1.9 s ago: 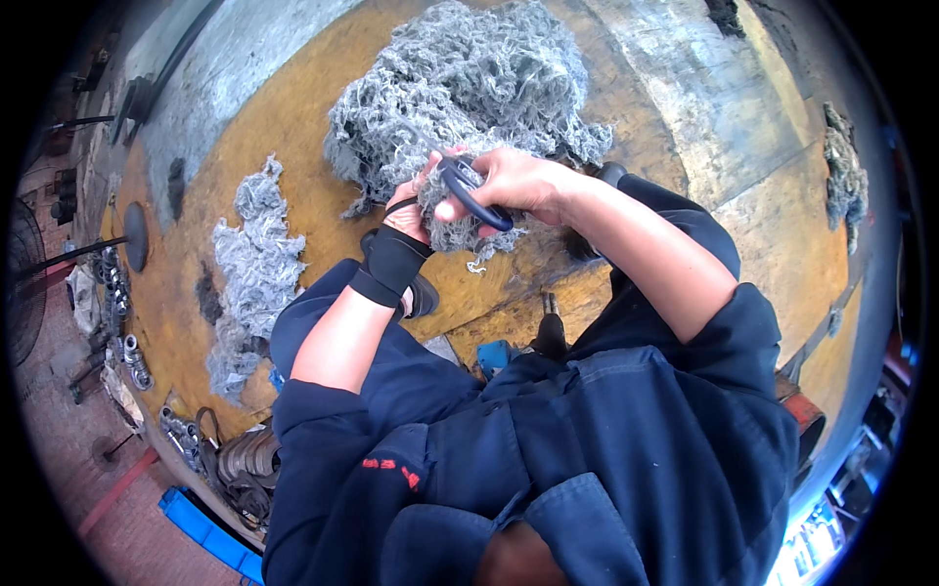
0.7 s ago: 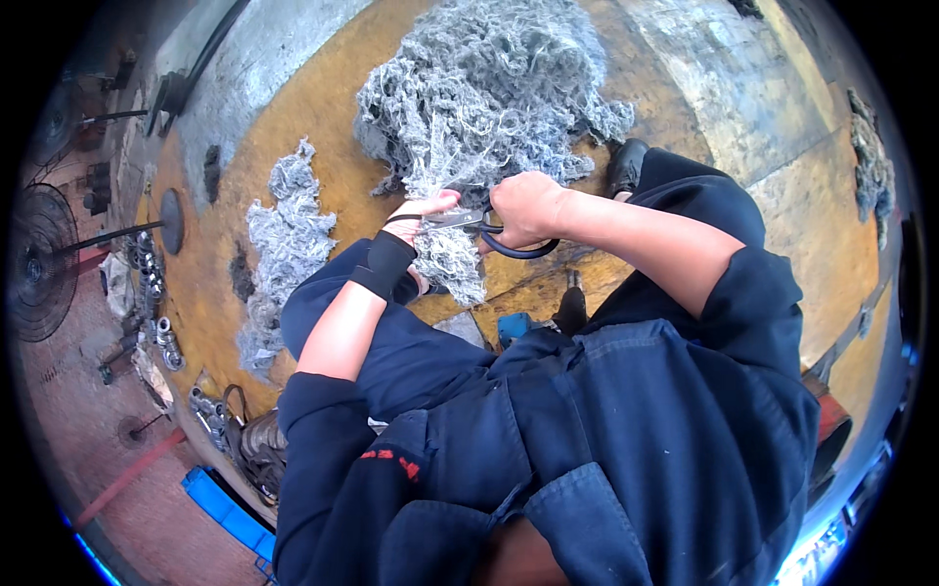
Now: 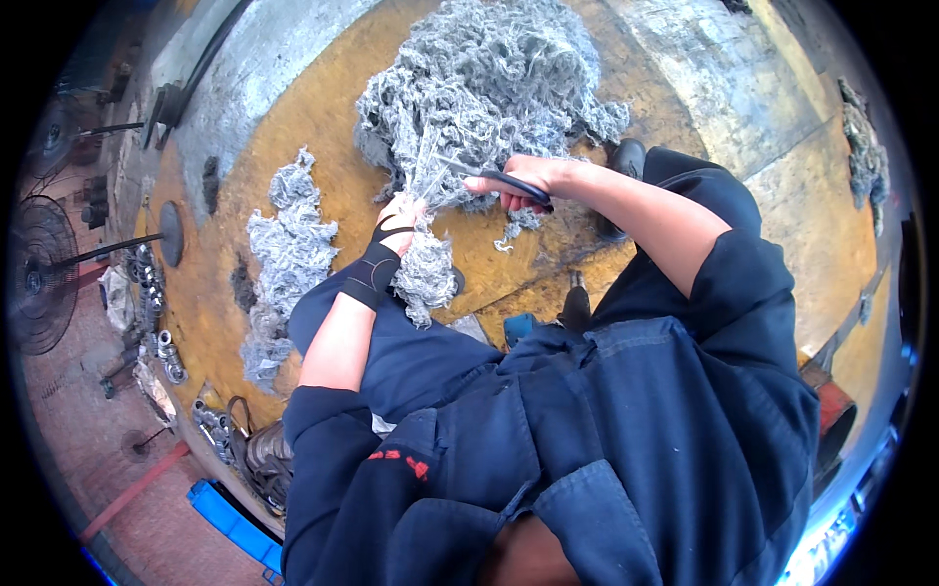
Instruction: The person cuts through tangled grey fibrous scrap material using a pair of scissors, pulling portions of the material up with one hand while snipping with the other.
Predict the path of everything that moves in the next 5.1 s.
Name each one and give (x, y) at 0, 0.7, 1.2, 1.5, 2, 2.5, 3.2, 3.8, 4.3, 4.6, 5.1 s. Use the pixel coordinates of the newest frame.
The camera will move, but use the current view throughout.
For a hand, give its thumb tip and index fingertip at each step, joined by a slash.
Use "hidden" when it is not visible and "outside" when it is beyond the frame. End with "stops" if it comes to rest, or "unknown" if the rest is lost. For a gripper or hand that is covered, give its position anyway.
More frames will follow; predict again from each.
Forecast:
black-handled scissors: (496, 177) (450, 177) (450, 178) (448, 110) (489, 209) (463, 207) (481, 212) (467, 218) (458, 121) (502, 199) (471, 213)
clump of grey fibres: (425, 264) (437, 255) (425, 257) (443, 255) (440, 285) (454, 296) (440, 296) (437, 300) (455, 290) (460, 314) (459, 322)
left hand: (419, 200)/(420, 194) (430, 193)/(430, 199) (425, 194)/(429, 200) (422, 202)/(425, 195) (425, 232)/(432, 225) (448, 241)/(459, 223) (443, 251)/(445, 227) (444, 255)/(448, 243) (451, 248)/(459, 235) (457, 262)/(472, 246) (467, 270)/(479, 251)
right hand: (466, 182)/(514, 207) (430, 184)/(483, 199) (429, 189)/(482, 200) (421, 120)/(467, 149) (464, 216)/(516, 239) (443, 221)/(500, 226) (464, 222)/(520, 232) (450, 233)/(506, 235) (431, 134)/(471, 169) (479, 206)/(530, 226) (450, 226)/(508, 238)

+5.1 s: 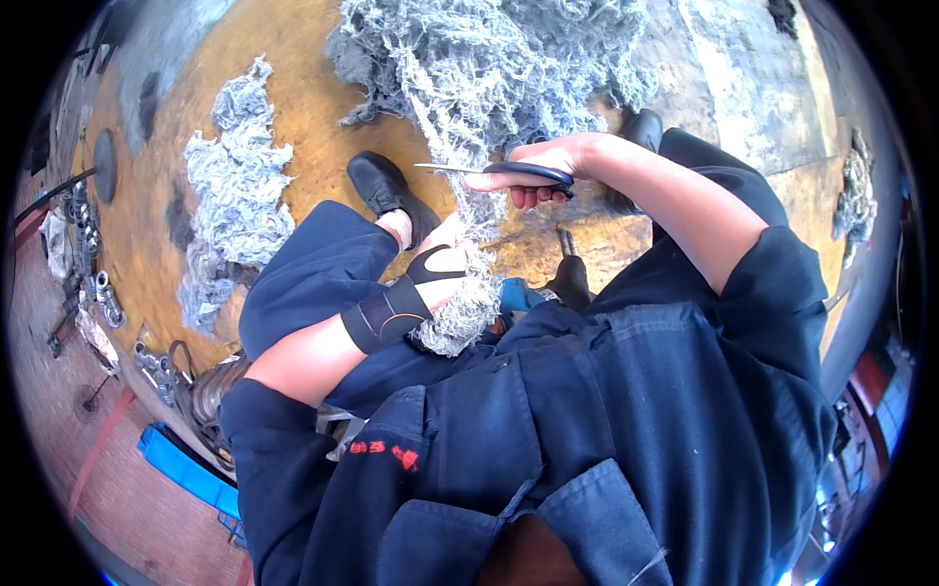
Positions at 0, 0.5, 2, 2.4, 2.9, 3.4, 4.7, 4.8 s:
black-handled scissors: (496, 170) (507, 171) (544, 189) (480, 283) (457, 298) (480, 288) (524, 298) (526, 295)
clump of grey fibres: (462, 300) (458, 295) (324, 243) (317, 276) (353, 304) (386, 290) (387, 212) (395, 202)
left hand: (478, 238)/(493, 215) (465, 238)/(480, 213) (288, 223)/(294, 188) (245, 235)/(262, 183) (301, 266)/(328, 214) (354, 292)/(348, 199) (357, 157)/(405, 147) (358, 152)/(407, 138)
right hand: (473, 186)/(531, 205) (485, 169)/(538, 206) (516, 199)/(541, 235) (471, 269)/(467, 322) (460, 276)/(438, 340) (487, 248)/(464, 332) (547, 232)/(513, 332) (549, 234)/(520, 325)

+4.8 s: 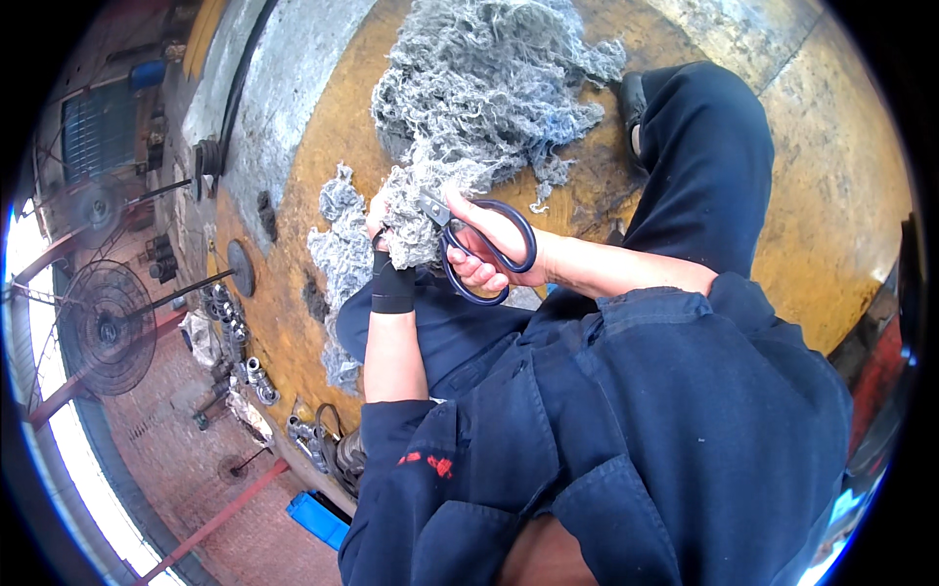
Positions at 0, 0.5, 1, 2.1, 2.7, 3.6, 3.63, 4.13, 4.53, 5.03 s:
black-handled scissors: (458, 231) (477, 130) (555, 104) outside outside outside outside outside outside outside
clump of grey fibres: (412, 220) (445, 228) (299, 73) (322, 206) hidden hidden hidden hidden hidden hidden
clump of grey fibres: hidden hidden hidden hidden (462, 84) (425, 26) (408, 14) (342, 6) (343, 17) outside
left hand: (376, 195)/(404, 178) (405, 168)/(431, 160) (240, 78)/(260, 56) (337, 200)/(336, 205) (492, 100)/(449, 82) (400, 29)/(396, 15) (384, 21)/(379, 9) (303, 9)/outside (292, 45)/(284, 33) (241, 31)/(234, 19)
right hand: (452, 186)/(469, 257) (506, 91)/(492, 161) (554, 77)/(543, 108) outside outside outside outside (402, 35)/(430, 14) outside unknown

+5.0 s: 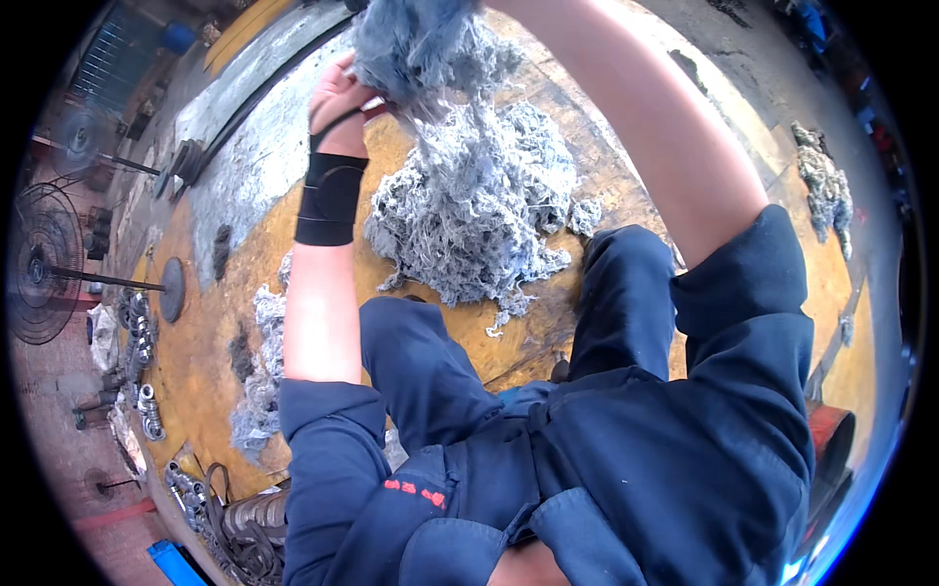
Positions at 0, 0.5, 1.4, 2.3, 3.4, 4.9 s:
black-handled scissors: (453, 55) (323, 45) (353, 102) (431, 255) (409, 203) (395, 269)
clump of grey fibres: (418, 44) (336, 117) (352, 161) (304, 186) (322, 190) (291, 208)
left hand: (373, 75)/(366, 56) (449, 153)/(385, 109) (364, 169)/(367, 146) (293, 190)/(333, 170) (309, 196)/(348, 185) (274, 208)/(300, 188)
right hand: outside (293, 54)/(316, 65) (348, 135)/(369, 125) (423, 235)/(434, 291) (402, 191)/(420, 241) (396, 237)/(392, 310)

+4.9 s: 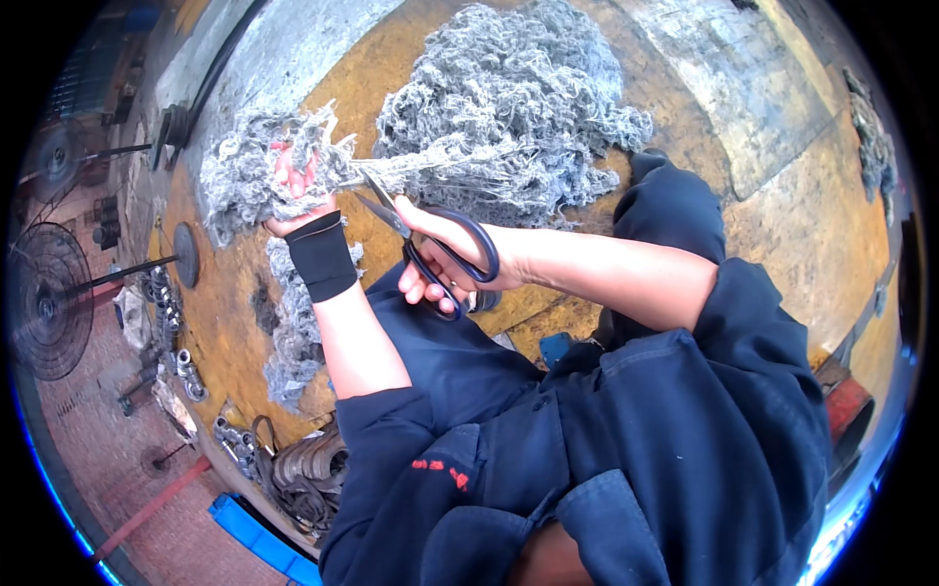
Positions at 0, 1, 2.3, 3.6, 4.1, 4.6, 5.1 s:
black-handled scissors: (411, 234) (412, 184) (413, 191) (582, 59) (658, 33) (656, 54) (619, 53)
clump of grey fibres: (267, 168) (278, 172) (271, 174) (284, 327) hidden hidden hidden
left hand: (246, 176)/(274, 141) (265, 181)/(290, 151) (264, 183)/(272, 155) (223, 320)/(237, 325) (462, 138)/(451, 129) (514, 159)/(504, 123) (474, 144)/(478, 122)
right hand: (407, 192)/(413, 287) (395, 161)/(430, 223) (406, 143)/(414, 220) (571, 20)/(553, 61) outside/(627, 18) (641, 26)/(619, 53) (595, 35)/(583, 65)

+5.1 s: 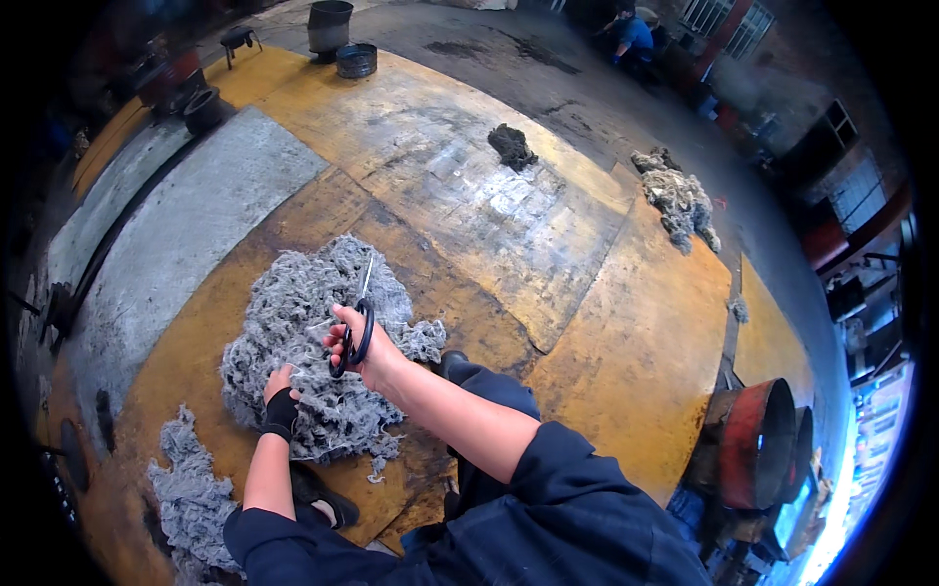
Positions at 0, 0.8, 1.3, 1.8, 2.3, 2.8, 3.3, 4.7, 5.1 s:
black-handled scissors: (359, 311) (354, 307) (334, 344) (339, 314) (323, 307) (283, 345) (300, 327) (362, 276) (314, 311)
clump of grey fibres: hidden (222, 364) (277, 396) (251, 380) (194, 338) (227, 344) (215, 354) (135, 404) (142, 383)
left hand: (291, 391)/(290, 370) (220, 358)/(217, 347) (295, 411)/(263, 404) (257, 399)/(257, 385) (152, 322)/(161, 313) (188, 346)/(205, 333) (177, 355)/(184, 346) (106, 419)/(108, 396) (116, 396)/(117, 374)
right hand: (337, 304)/(335, 330) (327, 301)/(329, 318) (307, 332)/(312, 351) (316, 316)/(319, 332) (301, 339)/(320, 340) (259, 379)/(279, 362) (302, 356)/(315, 318) (335, 295)/(358, 280) (302, 347)/(342, 300)

